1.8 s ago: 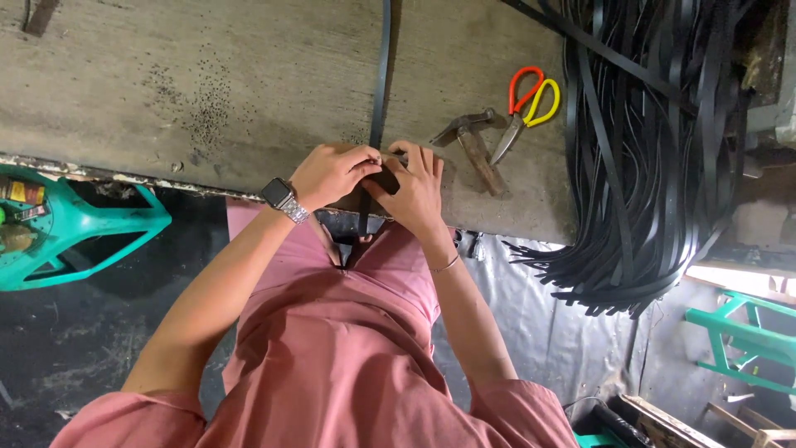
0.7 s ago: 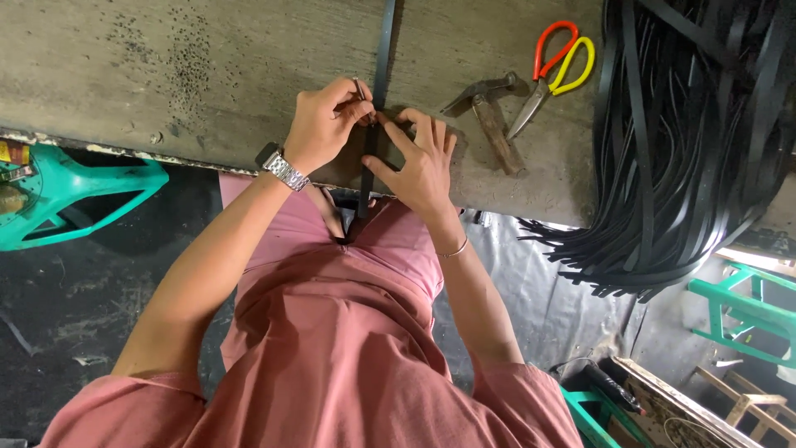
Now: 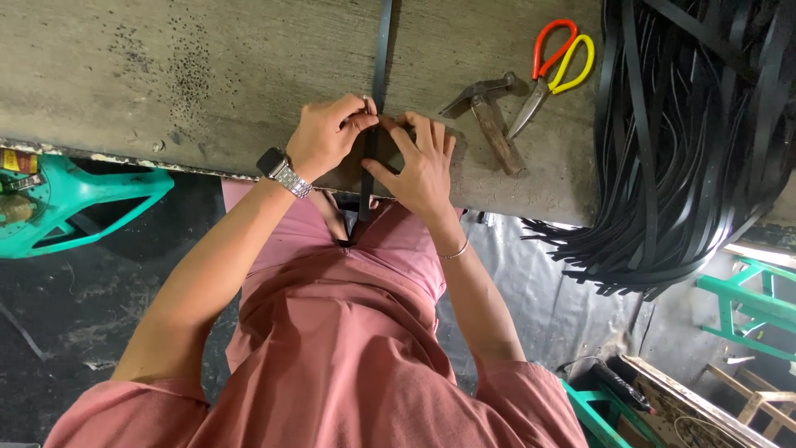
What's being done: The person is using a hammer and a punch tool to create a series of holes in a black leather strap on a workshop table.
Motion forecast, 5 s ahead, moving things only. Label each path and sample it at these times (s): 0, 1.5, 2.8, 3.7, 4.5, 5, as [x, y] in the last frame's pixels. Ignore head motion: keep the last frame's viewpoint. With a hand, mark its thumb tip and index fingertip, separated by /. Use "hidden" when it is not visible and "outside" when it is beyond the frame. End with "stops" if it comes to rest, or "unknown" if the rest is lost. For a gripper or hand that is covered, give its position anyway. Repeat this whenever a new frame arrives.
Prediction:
wooden-handled hammer: [493, 118] [422, 129] [481, 120] stops
small metal punch: [368, 106] [375, 124] [383, 130] [358, 87] [365, 91] [376, 105]
left hand: [376, 114]/[367, 114] [383, 123]/[365, 133] [378, 133]/[384, 126] [365, 90]/[366, 95] [374, 92]/[369, 101] [371, 103]/[377, 112]
right hand: [365, 162]/[385, 123] [422, 151]/[443, 156] [372, 153]/[388, 134] [369, 149]/[384, 117] [365, 151]/[383, 118] [455, 132]/[475, 109]

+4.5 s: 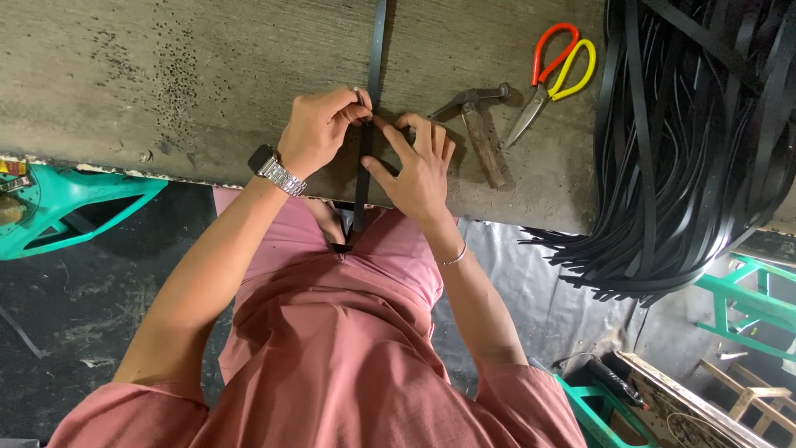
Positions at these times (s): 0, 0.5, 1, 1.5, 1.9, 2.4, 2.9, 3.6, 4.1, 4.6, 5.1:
wooden-handled hammer: [483, 129] [483, 129] [462, 146] [432, 119] [496, 104] [503, 109] [503, 109] [503, 109] [504, 102] [412, 107] [441, 104]
small metal punch: [361, 100] [372, 114] [378, 115] [379, 108] [377, 111] [361, 90] [354, 73] [364, 82] [367, 87] [373, 95] [380, 93]
black leather strap: [374, 100] [370, 97] [370, 97] [370, 97] [370, 97] [370, 89] [371, 90] [372, 89] [372, 74] stops
left hand: [370, 101]/[365, 110] [367, 112]/[373, 121] [374, 113]/[379, 118] [374, 115]/[370, 120] [372, 116]/[376, 121] [364, 92]/[361, 101] [363, 77]/[365, 83] [370, 90]/[369, 97] [365, 93]/[369, 108] [367, 97]/[377, 102] [370, 97]/[370, 105]
right hand: [361, 160]/[380, 126] [453, 140]/[474, 117] [433, 161]/[449, 167] [425, 146]/[439, 164] [486, 117]/[500, 98] [369, 136]/[381, 111] [366, 133]/[381, 103] [367, 136]/[384, 108] [499, 115]/[519, 109] [402, 140]/[422, 124] [429, 135]/[446, 120]

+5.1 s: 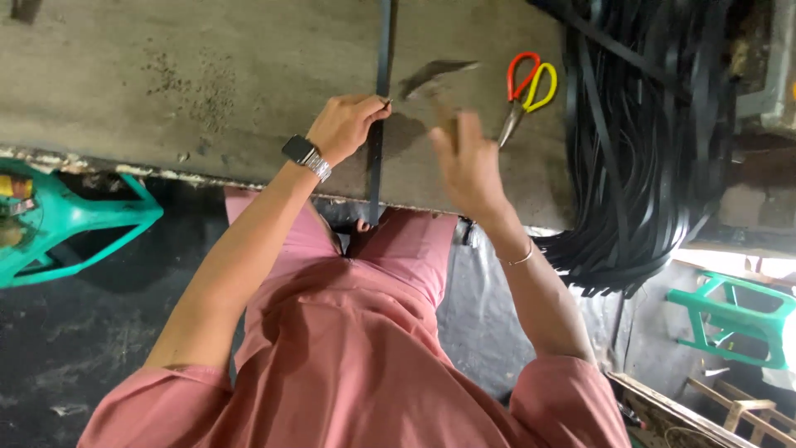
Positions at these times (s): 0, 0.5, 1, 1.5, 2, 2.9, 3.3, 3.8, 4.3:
wooden-handled hammer: [442, 105] [487, 110] [487, 110] [487, 110] [487, 110] [487, 110] [483, 108] [438, 100] [422, 103]
small metal punch: [387, 103] [382, 104] [364, 75] [364, 74] [368, 77] [378, 82] [377, 88] [382, 94] [378, 98]
black leather strap: [381, 92] [381, 92] [378, 89] [378, 86] [377, 91] [375, 107] [377, 81] stops
left hand: [378, 107]/[378, 114] [384, 111]/[381, 113] [373, 79]/[371, 92] [376, 81]/[374, 87] [373, 81]/[375, 90] [371, 90]/[376, 97] [372, 93]/[376, 102] [367, 95]/[380, 100] [375, 95]/[378, 104]
right hand: [432, 130]/[444, 120] [427, 126]/[432, 100] [380, 131]/[386, 108] [377, 126]/[387, 104] [377, 127]/[388, 109] [377, 127]/[390, 110] [482, 128]/[497, 116] [433, 123]/[446, 118] [428, 131]/[445, 135]

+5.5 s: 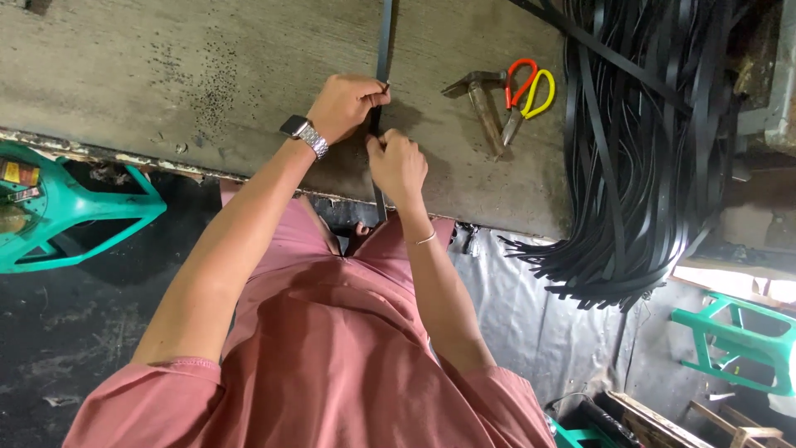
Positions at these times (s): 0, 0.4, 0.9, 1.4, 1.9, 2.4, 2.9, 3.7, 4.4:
wooden-handled hammer: [483, 108] [483, 108] [483, 108] [483, 108] [483, 108] [483, 108] [483, 101] [416, 137] [476, 113]
small metal punch: [386, 87] [381, 83] [369, 89] [354, 107] [362, 112] [364, 125] [377, 137] [377, 139] [362, 113]
black leather strap: [378, 112] [378, 111] [373, 130] [375, 146] [371, 142] [369, 150] [369, 157] [369, 157] [372, 143]
left hand: [387, 96]/[377, 108] [384, 88]/[384, 101] [375, 82]/[373, 99] [367, 117]/[368, 118] [373, 119]/[372, 124] [374, 133]/[367, 139] [376, 142]/[375, 146] [378, 146]/[374, 150] [361, 111]/[363, 123]
right hand: [376, 140]/[385, 156] [381, 131]/[398, 154] [375, 159]/[385, 186] [379, 166]/[388, 148] [360, 168]/[379, 126] [355, 179]/[376, 123] [481, 120]/[497, 115] [421, 159]/[435, 169] [360, 164]/[373, 140]

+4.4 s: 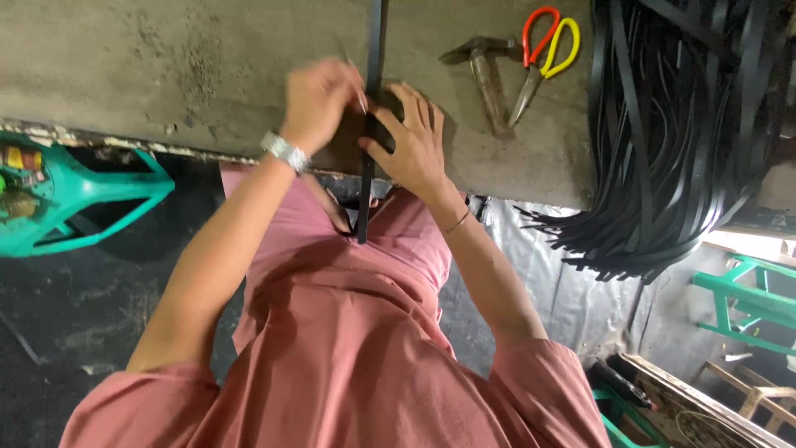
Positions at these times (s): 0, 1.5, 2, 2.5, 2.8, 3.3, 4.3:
wooden-handled hammer: [488, 81] [488, 81] [484, 73] [412, 110] [415, 110] [419, 108] [405, 113]
small metal punch: [358, 87] [362, 87] [370, 94] [374, 97] stops
black leather strap: [371, 119] [377, 92] [337, 122] stops
left hand: [357, 85]/[360, 98] [363, 96]/[368, 99] [370, 99]/[369, 107] [375, 103]/[368, 108] [383, 105]/[370, 109] [385, 105]/[365, 118] [380, 106]/[376, 103]
right hand: [360, 144]/[372, 116] [355, 144]/[378, 99] [480, 91]/[494, 89] [409, 135]/[425, 142] [407, 138]/[422, 144] [415, 134]/[425, 142] [403, 139]/[417, 146]

